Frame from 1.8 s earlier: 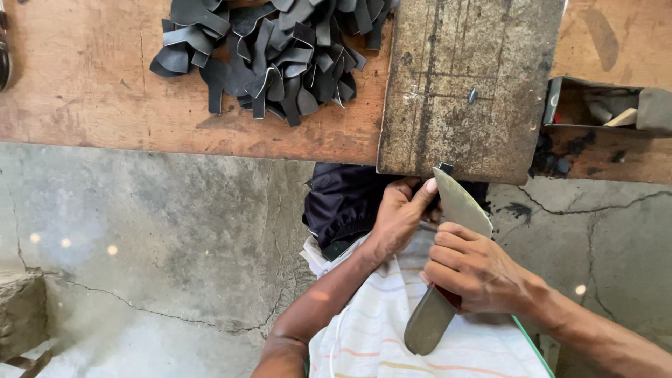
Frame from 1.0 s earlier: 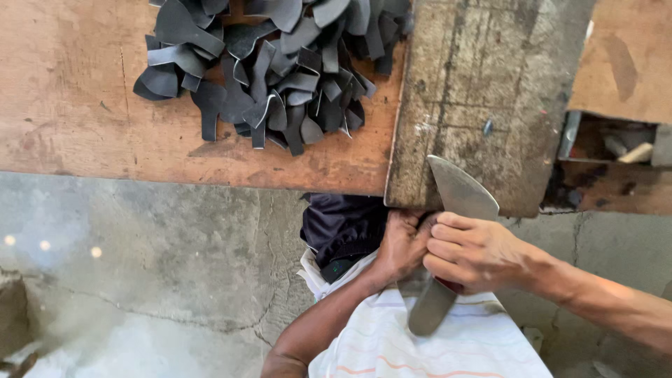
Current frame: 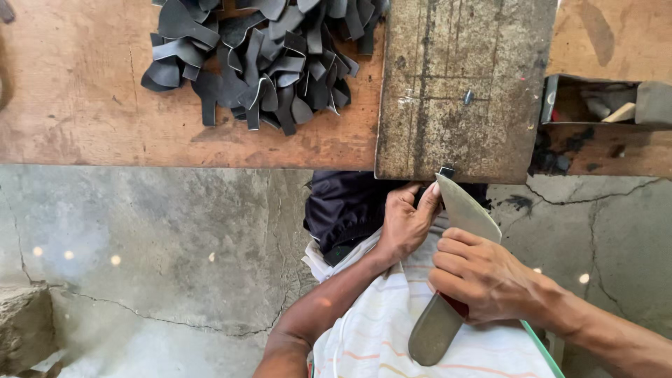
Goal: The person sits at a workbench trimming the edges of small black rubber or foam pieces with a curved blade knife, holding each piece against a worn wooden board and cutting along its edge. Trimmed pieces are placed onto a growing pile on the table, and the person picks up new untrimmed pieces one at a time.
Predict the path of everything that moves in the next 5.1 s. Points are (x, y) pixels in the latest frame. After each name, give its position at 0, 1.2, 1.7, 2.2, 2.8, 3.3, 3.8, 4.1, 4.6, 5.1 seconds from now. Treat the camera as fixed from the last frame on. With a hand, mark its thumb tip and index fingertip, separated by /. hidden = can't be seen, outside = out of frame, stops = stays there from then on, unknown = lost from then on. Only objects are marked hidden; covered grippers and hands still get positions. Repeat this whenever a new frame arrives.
curved blade knife: (460, 268) (482, 272) (461, 269) (460, 268) (447, 253) (505, 227) (462, 274) (457, 273) (457, 268) (452, 257)
small black rubber piece: (441, 181) (441, 197) (444, 182) (446, 186) (446, 200) (439, 205) (439, 185) (438, 188) (434, 196) (431, 210)
left hand: (439, 186)/(446, 194) (445, 195)/(458, 208) (442, 184)/(448, 198) (445, 192)/(454, 196) (436, 213)/(443, 210) (438, 206)/(450, 217) (436, 189)/(445, 208) (440, 192)/(447, 205) (443, 198)/(454, 210) (442, 213)/(452, 218)
right hand: (452, 297)/(444, 280) (456, 302)/(468, 289) (450, 304)/(440, 283) (451, 301)/(441, 281) (445, 283)/(436, 265) (467, 253)/(483, 238) (439, 297)/(449, 288) (439, 299)/(442, 286) (449, 301)/(444, 282) (450, 292)/(443, 270)

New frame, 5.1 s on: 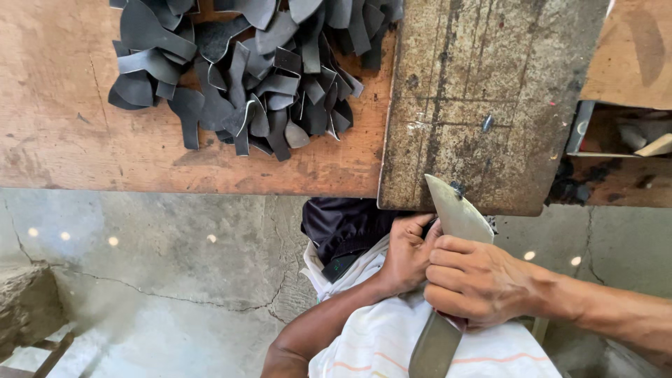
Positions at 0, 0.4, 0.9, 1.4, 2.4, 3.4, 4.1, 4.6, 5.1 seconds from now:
curved blade knife: (456, 277) (483, 255) (501, 281) (479, 301) (464, 296) (450, 279) (489, 297) (470, 295) (467, 291)
left hand: (446, 223)/(457, 228) (438, 220)/(445, 239) (442, 213)/(448, 231) (446, 207)/(446, 228) (449, 212)/(455, 228) (446, 238)/(452, 228) (444, 207)/(457, 223) (447, 208)/(452, 227) (442, 217)/(449, 231)
right hand: (451, 312)/(446, 293) (457, 283)/(463, 270) (469, 306)/(484, 296) (459, 331)/(463, 318) (456, 330)/(451, 312) (440, 303)/(435, 285) (462, 319)/(475, 311) (463, 329)/(458, 308) (463, 327)/(463, 307)

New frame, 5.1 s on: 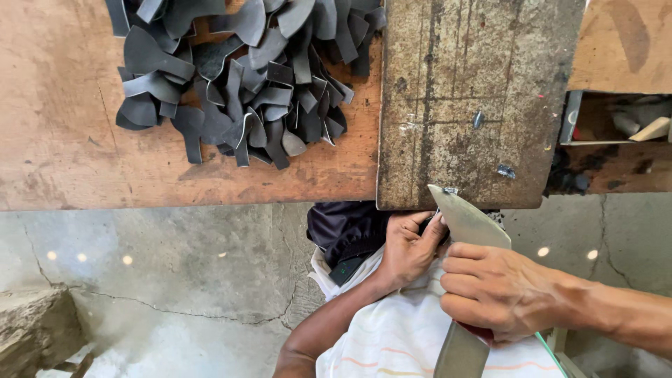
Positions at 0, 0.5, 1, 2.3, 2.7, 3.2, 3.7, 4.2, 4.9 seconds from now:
curved blade knife: (474, 288) (462, 248) (499, 259) (475, 288) (468, 287) (480, 260) (554, 280) (593, 261) (559, 243)
small black rubber piece: (434, 213) (422, 240) (423, 212) (427, 203) (422, 209) (415, 228) (447, 215) (483, 200) (418, 200)
left hand: (445, 215)/(453, 230) (438, 235)/(447, 243) (425, 209)/(436, 225) (436, 201)/(445, 214) (431, 209)/(437, 229) (411, 223)/(428, 236) (459, 171)/(458, 164) (492, 213)/(497, 197) (420, 215)/(414, 207)
right hand: (472, 325)/(470, 304) (451, 276)/(451, 262) (464, 282)/(484, 277) (476, 329)/(461, 303) (471, 326)/(458, 301) (465, 290)/(467, 276) (516, 300)/(533, 289) (550, 256)/(564, 265) (499, 265)/(534, 249)

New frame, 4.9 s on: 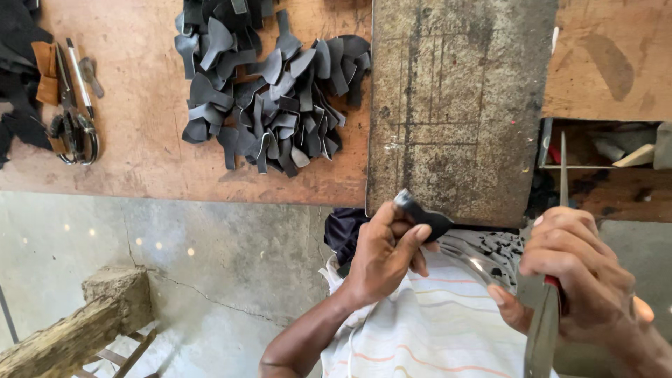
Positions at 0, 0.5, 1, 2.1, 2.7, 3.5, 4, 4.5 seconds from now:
curved blade knife: (553, 268) (481, 304) (465, 298) (469, 295) (471, 300) (470, 298) (462, 295) (455, 288)
small black rubber piece: (422, 216) (409, 211) (416, 207) (424, 207) (419, 208) (424, 214) (420, 223) (417, 230)
left hand: (422, 230)/(420, 223) (417, 214)/(430, 217) (433, 205)/(446, 214) (446, 202)/(454, 226) (438, 203)/(453, 213) (449, 213)/(450, 233) (446, 224)/(453, 232) (447, 231)/(454, 241)
right hand: (492, 284)/(527, 271) (441, 338)/(448, 314) (429, 322)/(434, 301) (446, 311)/(450, 303) (445, 314)/(455, 310) (453, 319)/(456, 311) (451, 316)/(444, 305) (447, 314)/(433, 300)

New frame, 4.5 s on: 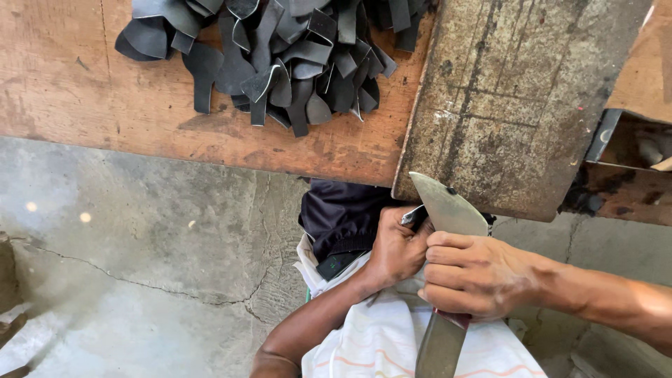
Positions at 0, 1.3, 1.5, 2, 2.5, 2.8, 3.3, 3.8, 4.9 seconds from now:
curved blade knife: (454, 277) (511, 249) (493, 254) (510, 255) (506, 255) (505, 255) (511, 264) (471, 292) (471, 287)
small black rubber piece: (418, 214) (458, 135) (458, 135) (448, 152) (452, 144) (452, 147) (453, 197) (427, 200) (439, 185)
left hand: (437, 216)/(442, 227) (462, 227)/(472, 225) (432, 132)/(436, 98) (420, 186)/(437, 169) (442, 158)/(446, 94) (448, 156)/(461, 134) (441, 197)/(444, 180) (420, 200)/(426, 196) (446, 184)/(452, 203)
right hand: (442, 304)/(432, 290) (468, 247)/(487, 251) (450, 256)/(469, 258) (467, 253)/(488, 260) (460, 255)/(481, 261) (462, 254)/(482, 260) (468, 262)/(486, 269) (438, 311)/(451, 305) (456, 314)/(455, 298)

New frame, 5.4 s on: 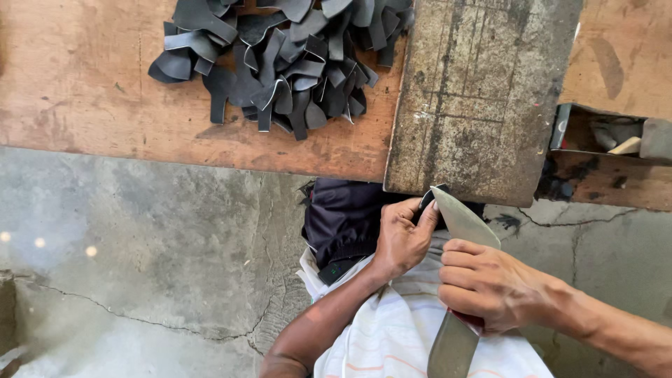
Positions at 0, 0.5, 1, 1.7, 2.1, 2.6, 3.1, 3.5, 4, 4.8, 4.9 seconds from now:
curved blade knife: (466, 286) (456, 280) (441, 253) (496, 262) (484, 246) (493, 235) (488, 221) (481, 216) (481, 212) (491, 219) (494, 221)
small black rubber piece: (429, 200) (426, 213) (426, 208) (427, 199) (457, 162) outside stops
bunch of black rubber pieces: (380, 19) (380, 19) (380, 19) (380, 19) (380, 19) (380, 19) (380, 19) (374, 34) (374, 24) (418, 96) (415, 90)
left hand: (439, 202)/(436, 216) (437, 216)/(436, 224) (433, 231)/(437, 231) (423, 206)/(427, 198) (462, 163)/(431, 179) (484, 123)/(487, 105) (347, 32)/outside (354, 72)/(366, 12) (378, 61)/(377, 36) (417, 132)/(409, 83) (407, 124)/(406, 78)
right hand: (453, 312)/(455, 297) (444, 307)/(450, 295) (431, 278)/(434, 268) (465, 269)/(473, 263) (453, 262)/(465, 253) (455, 247)/(471, 245) (449, 228)/(466, 228) (443, 221)/(457, 222) (440, 219)/(455, 218) (446, 229)/(463, 218) (451, 236)/(469, 217)

